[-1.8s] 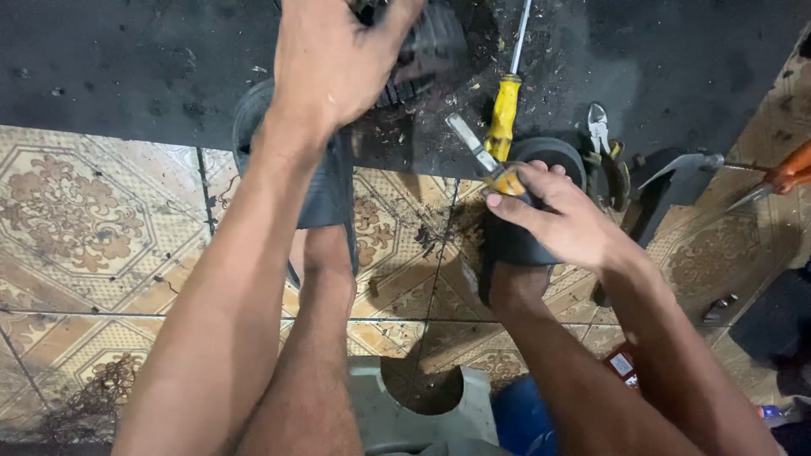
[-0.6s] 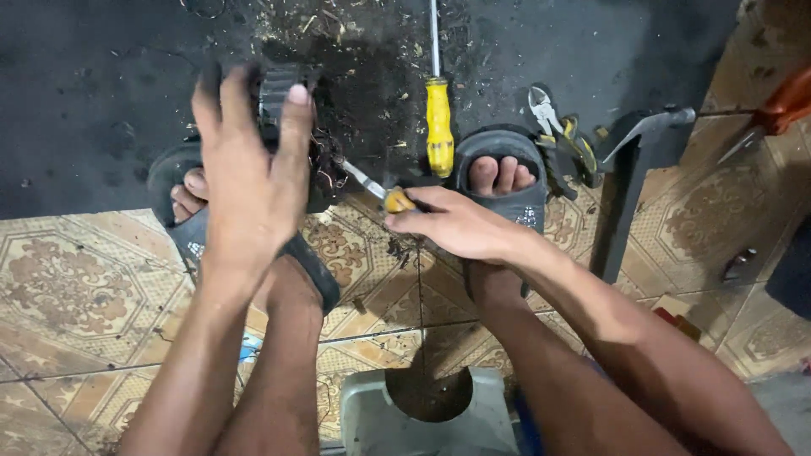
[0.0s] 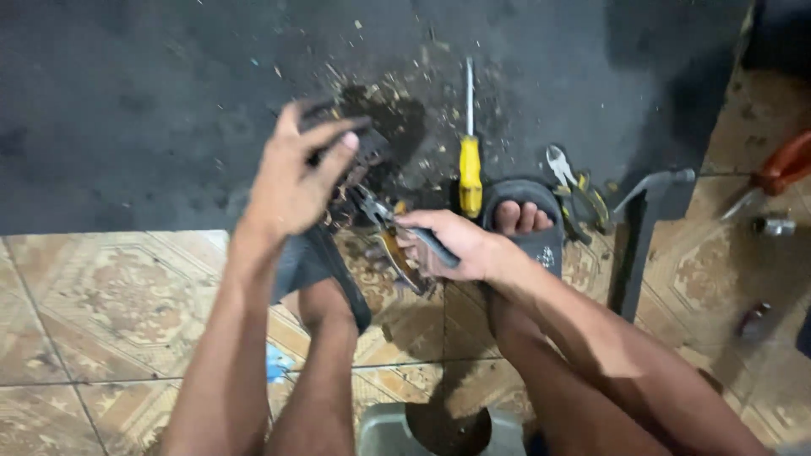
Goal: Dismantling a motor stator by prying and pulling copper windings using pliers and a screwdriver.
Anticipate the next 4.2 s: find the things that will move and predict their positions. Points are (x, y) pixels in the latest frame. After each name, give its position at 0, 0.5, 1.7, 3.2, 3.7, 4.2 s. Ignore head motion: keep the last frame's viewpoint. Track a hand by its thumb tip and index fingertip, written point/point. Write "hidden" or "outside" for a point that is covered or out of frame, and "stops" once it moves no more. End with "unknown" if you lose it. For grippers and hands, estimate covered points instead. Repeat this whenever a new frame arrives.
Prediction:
motor stator with copper windings: (348, 165) (354, 180) (366, 173) hidden hidden (354, 176)
yellow and black combination pliers: (393, 231) (385, 231) (369, 219) (378, 224) (384, 224) (394, 230)
left hand: (353, 139)/(365, 122) (369, 167)/(378, 145) (370, 139)/(367, 138) unknown
right hand: (391, 218)/(412, 232) (379, 202)/(369, 228) (362, 242)/(362, 249) (373, 244)/(367, 252) (384, 254)/(402, 223) (386, 250)/(404, 262)

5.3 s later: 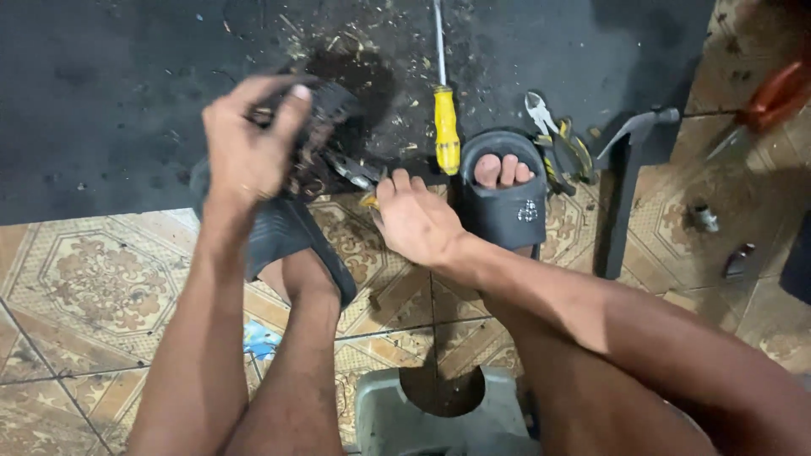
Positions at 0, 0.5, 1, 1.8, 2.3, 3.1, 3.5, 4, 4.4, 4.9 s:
motor stator with copper windings: (314, 129) (311, 135) (314, 129) (313, 124) (315, 110) (312, 131) (312, 130) (322, 135) (283, 130) (327, 148)
yellow and black combination pliers: (370, 185) (373, 181) (380, 196) (368, 181) (354, 185) (378, 185) (384, 188) (379, 194) (378, 185) (406, 223)
left hand: (303, 93)/(304, 80) (289, 85)/(299, 79) (304, 89)/(304, 76) (292, 79)/(301, 73) (294, 50)/(289, 55) (299, 82)/(303, 80) (310, 100)/(288, 108) (323, 110)/(305, 145) (256, 61)/(271, 103) (313, 118)/(298, 160)
right hand: (377, 217)/(388, 193) (393, 196)/(392, 183) (385, 227)/(393, 222) (359, 191)/(374, 201) (377, 215)/(376, 190) (352, 197)/(378, 187) (364, 192)/(388, 186) (379, 214)/(396, 207) (387, 216)/(397, 189) (400, 242)/(417, 253)

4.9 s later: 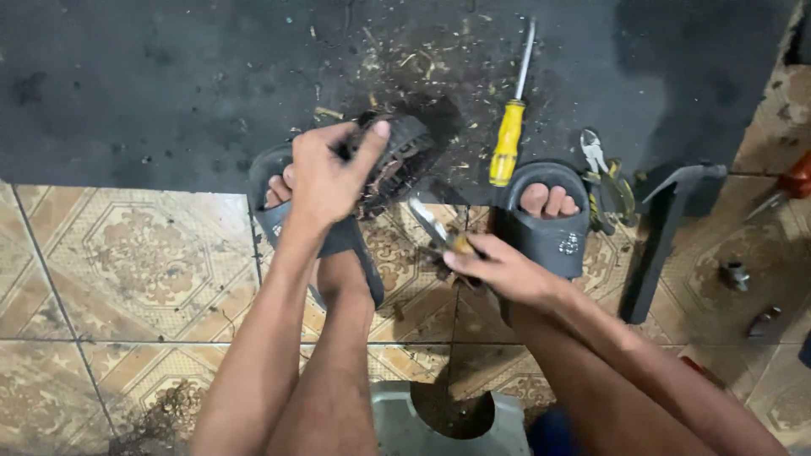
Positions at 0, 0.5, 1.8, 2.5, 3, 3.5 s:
yellow and black combination pliers: (452, 241) (451, 220) (431, 230) (435, 209) (410, 210) (443, 233)
left hand: (384, 128)/(361, 166) (386, 129)/(364, 164) (376, 154)/(350, 187) (383, 150)/(342, 184) (380, 139)/(343, 176) (411, 105)/(361, 147)
right hand: (446, 258)/(458, 272) (443, 226)/(448, 238) (434, 233)/(452, 253) (422, 223)/(442, 242) (398, 226)/(422, 240) (435, 249)/(464, 259)

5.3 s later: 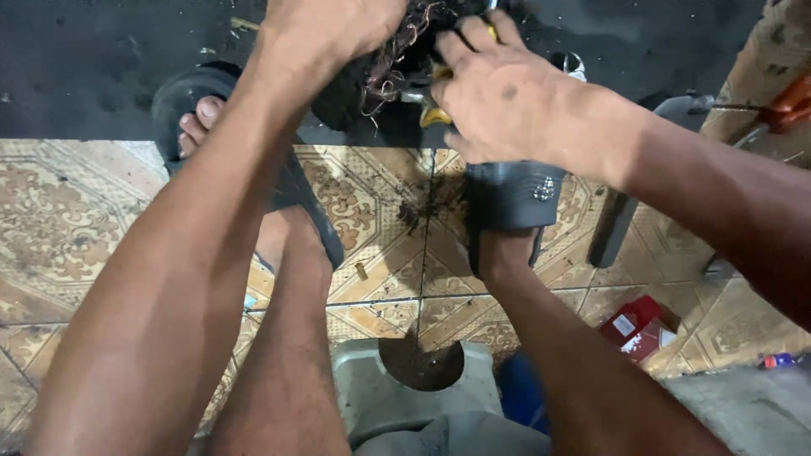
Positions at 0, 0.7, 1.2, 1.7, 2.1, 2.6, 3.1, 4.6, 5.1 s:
motor stator with copper windings: (393, 44) (408, 54) (402, 52) (410, 51) (384, 34) (385, 39) (384, 41) (353, 19) (358, 4)
yellow and black combination pliers: (433, 101) (437, 114) (445, 98) (426, 106) (445, 96) (406, 91) (392, 101) (425, 141) (432, 107)
left hand: outside (329, 81)/(323, 66) (338, 98)/(332, 80) (421, 11)/outside outside outside/(355, 9) outside/(359, 34) outside outside/(341, 5)
right hand: (454, 144)/(452, 87) (450, 153)/(469, 103) (459, 142)/(471, 96) (462, 115)/(441, 65) (467, 140)/(469, 60) (451, 128)/(421, 69) (417, 113)/(443, 87) (427, 142)/(417, 159) (433, 143)/(455, 128)

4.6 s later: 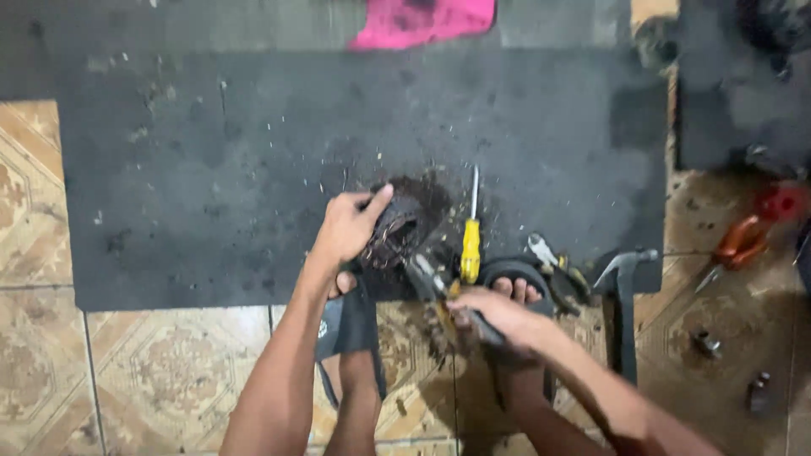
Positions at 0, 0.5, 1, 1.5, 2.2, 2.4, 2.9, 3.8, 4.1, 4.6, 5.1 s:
motor stator with copper windings: (393, 231) (395, 224) (394, 223) (397, 228) (394, 222) (396, 226) (406, 225) (409, 224) stops
yellow and black combination pliers: (446, 294) (447, 272) (439, 266) (434, 264) (432, 260) (438, 261) (443, 267) (446, 259) (441, 261) (430, 257) (441, 257)
left hand: (386, 189)/(376, 222) (397, 190)/(387, 224) (398, 192)/(391, 225) (394, 197)/(379, 228) (389, 189)/(382, 219) (394, 191)/(385, 223) (409, 192)/(385, 226) (414, 185)/(386, 219) (406, 181)/(377, 214) (401, 183)/(374, 214) (406, 182)/(410, 175)
right hand: (447, 295)/(442, 307) (449, 296)/(465, 284) (446, 297)/(457, 277) (438, 287)/(451, 288) (433, 284)/(449, 281) (449, 296)/(457, 267) (438, 266)/(438, 280) (436, 268)/(434, 275) (434, 270)/(429, 275) (446, 275)/(447, 263) (429, 261)/(430, 269)

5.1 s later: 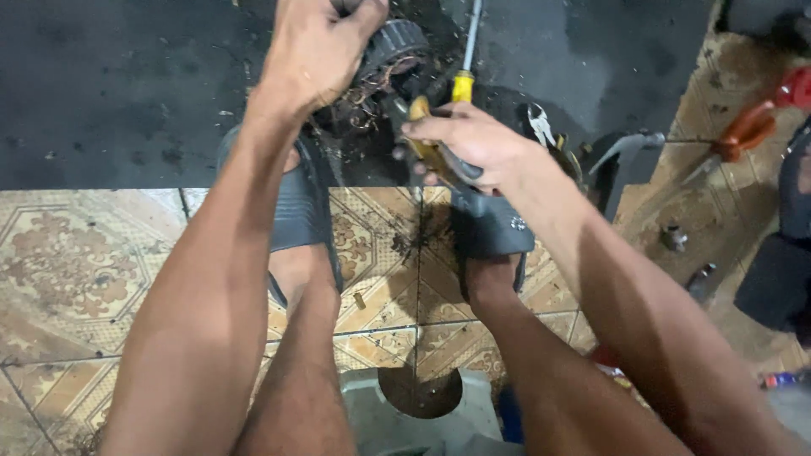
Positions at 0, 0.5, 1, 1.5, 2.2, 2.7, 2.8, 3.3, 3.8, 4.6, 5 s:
motor stator with copper windings: (384, 70) (380, 66) (380, 70) (380, 73) (365, 92) (375, 93) (386, 91) (315, 74) (372, 63) (378, 71) (386, 80)
yellow and black combination pliers: (421, 129) (412, 134) (406, 131) (402, 127) (411, 130) (418, 129) (423, 126) (416, 118) (435, 123) (410, 123) (429, 131)
left hand: outside outside/(337, 41) unknown
right hand: (404, 134)/(404, 146) (423, 160)/(440, 153) (434, 164)/(433, 141) (417, 138)/(424, 138) (441, 162)/(428, 125) (418, 152)/(440, 150) (413, 152)/(438, 156) (402, 114)/(398, 131) (423, 153)/(437, 165) (408, 150)/(424, 151) (401, 123)/(408, 144)

